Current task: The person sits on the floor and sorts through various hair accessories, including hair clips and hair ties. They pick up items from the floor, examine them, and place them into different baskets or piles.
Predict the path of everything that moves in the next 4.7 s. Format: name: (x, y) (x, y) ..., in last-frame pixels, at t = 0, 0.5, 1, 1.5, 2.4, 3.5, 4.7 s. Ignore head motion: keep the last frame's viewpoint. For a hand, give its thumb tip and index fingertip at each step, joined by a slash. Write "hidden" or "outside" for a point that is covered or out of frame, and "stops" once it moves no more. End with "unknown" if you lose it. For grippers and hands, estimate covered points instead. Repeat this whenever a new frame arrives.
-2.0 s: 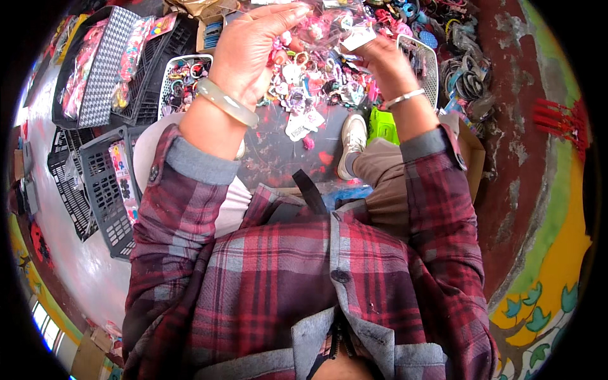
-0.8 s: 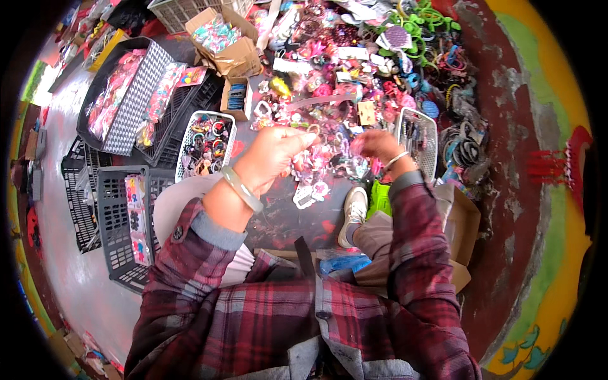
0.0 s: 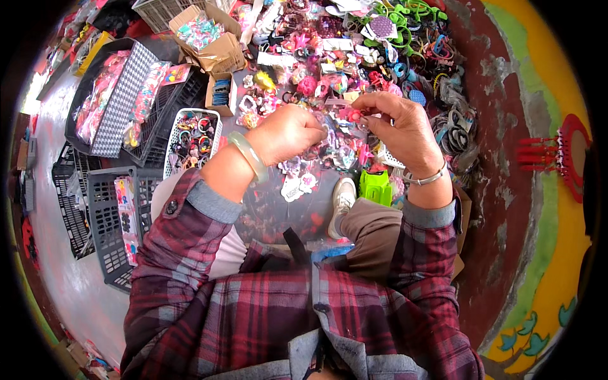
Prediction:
clear plastic zip bag: (336, 123) (333, 136) (338, 132) (339, 141) (342, 116) (343, 121) (352, 108)
pink flower hair clip: (353, 115) (347, 129) (351, 117) (347, 121) (340, 128) (336, 138) (347, 132)
left hand: (320, 136)/(317, 136) (317, 133)/(320, 132) (318, 132)/(320, 134) (325, 135)/(330, 132) (320, 122)/(326, 117) (326, 126)/(328, 122) (327, 122)/(331, 110)
right hand: (369, 119)/(359, 104) (357, 127)/(351, 117) (365, 118)/(357, 106) (362, 126)/(351, 118) (373, 122)/(360, 112) (363, 141)/(352, 123) (358, 120)/(360, 118)

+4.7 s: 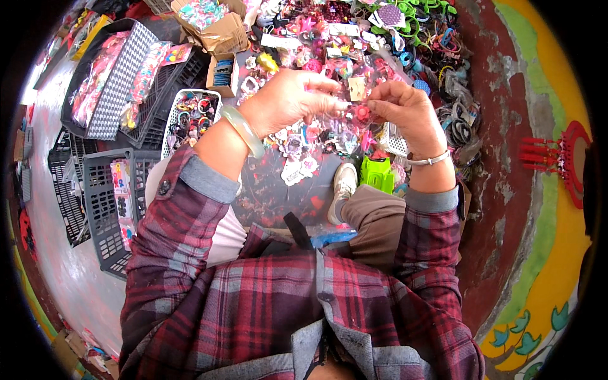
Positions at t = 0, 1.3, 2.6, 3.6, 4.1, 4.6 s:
clear plastic zip bag: (363, 90) (379, 87) (351, 65) (351, 66) (349, 68) (354, 71)
pink flower hair clip: (361, 113) (367, 102) (364, 91) (356, 88) (351, 89) (345, 94)
left hand: (338, 103)/(341, 91) (338, 104)/(338, 88) (347, 100)/(347, 106) (347, 102)/(349, 106) (345, 94)/(351, 104) (339, 101)/(338, 96)
right hand: (369, 104)/(370, 102) (395, 106)/(384, 101) (360, 101)/(356, 90) (360, 97)/(366, 91) (361, 91)/(369, 89) (350, 103)/(360, 94)

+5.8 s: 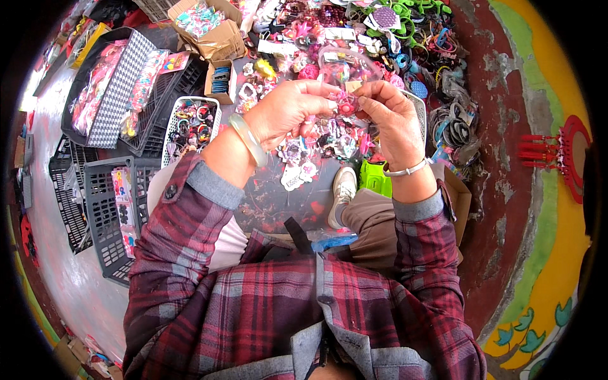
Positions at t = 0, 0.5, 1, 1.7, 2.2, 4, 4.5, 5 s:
clear plastic zip bag: (349, 80) (331, 66) (331, 73) (327, 71) (327, 81) (350, 122) (350, 132) (345, 130)
pink flower hair clip: (346, 106) (348, 91) (348, 92) (346, 88) hidden hidden hidden hidden
pink flower hair clip: hidden (307, 112) (310, 112) (313, 113) (314, 126) hidden hidden hidden
pink flower hair clip: hidden (295, 122) (296, 126) (301, 127) (302, 138) hidden hidden hidden
left hand: (334, 103)/(341, 96) (322, 82)/(328, 88) (321, 84)/(330, 92) (325, 81)/(334, 93) (328, 95)/(335, 104) (336, 117)/(349, 109) (340, 123)/(351, 118) (338, 114)/(348, 112)
right hand: (362, 98)/(358, 93) (361, 103)/(354, 101) (361, 105)/(354, 103) (326, 124)/(318, 97) (322, 137)/(324, 122) (375, 110)/(375, 98) (364, 113)/(363, 110) (359, 128)/(358, 104)

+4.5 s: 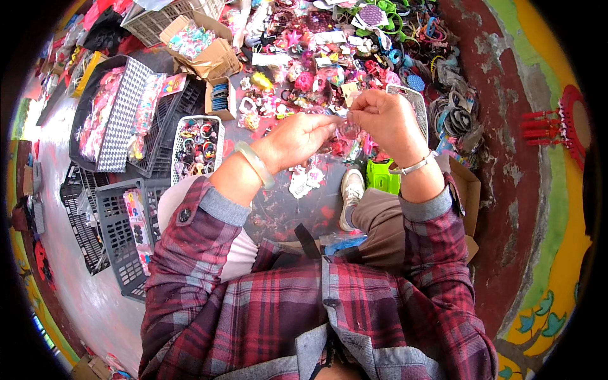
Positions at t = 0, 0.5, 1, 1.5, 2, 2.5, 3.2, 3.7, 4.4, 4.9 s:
clear plastic zip bag: (344, 135) (339, 133) (339, 134) (342, 139) (345, 138) (340, 137) (338, 139) (335, 121) (307, 76) (311, 67)
left hand: (333, 128)/(344, 121) (329, 119)/(340, 115) (331, 117)/(340, 115) (334, 129)/(343, 119) (333, 125)/(343, 120) (332, 120)/(341, 115) (340, 133)/(347, 125) (328, 107)/(336, 112) (302, 85)/(313, 81) (307, 80)/(316, 76)
right hand: (355, 114)/(355, 111) (351, 129)/(348, 107) (356, 121)/(346, 113) (358, 134)/(350, 124) (355, 123)/(350, 116) (350, 124)/(347, 118) (344, 124)/(341, 117) (355, 106)/(349, 94) (343, 103)/(340, 95) (303, 124)/(309, 114)

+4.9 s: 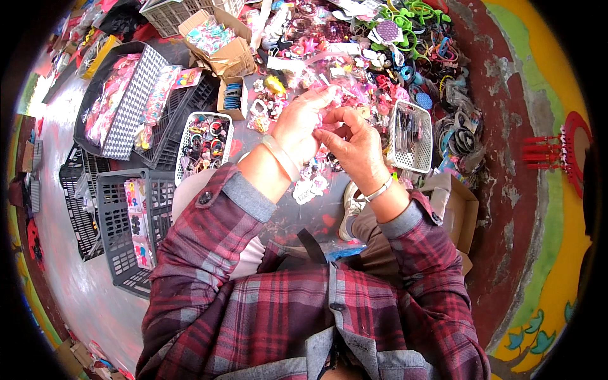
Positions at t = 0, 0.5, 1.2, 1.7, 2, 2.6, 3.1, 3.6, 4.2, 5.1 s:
clear plastic zip bag: (334, 78) (332, 80) (353, 134) (354, 143) (353, 144) (342, 112) (349, 111) (351, 107) (346, 111) (352, 112)
pink flower hair clip: (320, 123) (342, 118) (383, 117) (370, 130) (368, 135) hidden hidden hidden hidden hidden
left hand: (330, 89)/(338, 87) (327, 88)/(330, 87) (347, 135)/(350, 133) (351, 129)/(357, 126) (355, 129)/(359, 128) (330, 97)/(341, 97) (349, 119)/(352, 109) (349, 128)/(351, 116) (328, 90)/(344, 100) (350, 125)/(353, 118)
right hand: (322, 132)/(328, 122) (352, 128)/(353, 105) (401, 123)/(398, 113) (383, 132)/(381, 125) (383, 134)/(379, 129) (380, 106)/(375, 99) (360, 113)/(363, 112) (362, 115)/(365, 111) (361, 115)/(356, 107) (377, 98)/(372, 101)

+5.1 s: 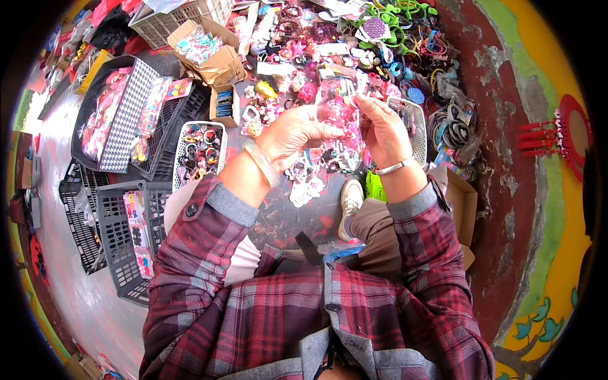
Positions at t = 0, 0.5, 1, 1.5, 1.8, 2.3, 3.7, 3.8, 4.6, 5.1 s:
clear plastic zip bag: (338, 112) (319, 87) (321, 87) (318, 83) (321, 85) (319, 87) (320, 90) (321, 94) (322, 96) (345, 122)
left hand: (337, 125)/(340, 118) (327, 117)/(328, 99) (329, 113)/(331, 97) (324, 106)/(327, 90) (329, 109)/(331, 92) (326, 117)/(325, 81) (331, 120)/(335, 93) (334, 122)/(339, 95) (339, 124)/(341, 104) (345, 151)/(358, 135)
right hand: (362, 96)/(359, 100) (345, 111)/(343, 110) (342, 116)/(345, 108) (338, 117)/(343, 101) (335, 117)/(344, 98) (336, 121)/(347, 101) (348, 117)/(356, 100) (349, 116)/(357, 99) (366, 113)/(378, 82) (355, 123)/(357, 115)

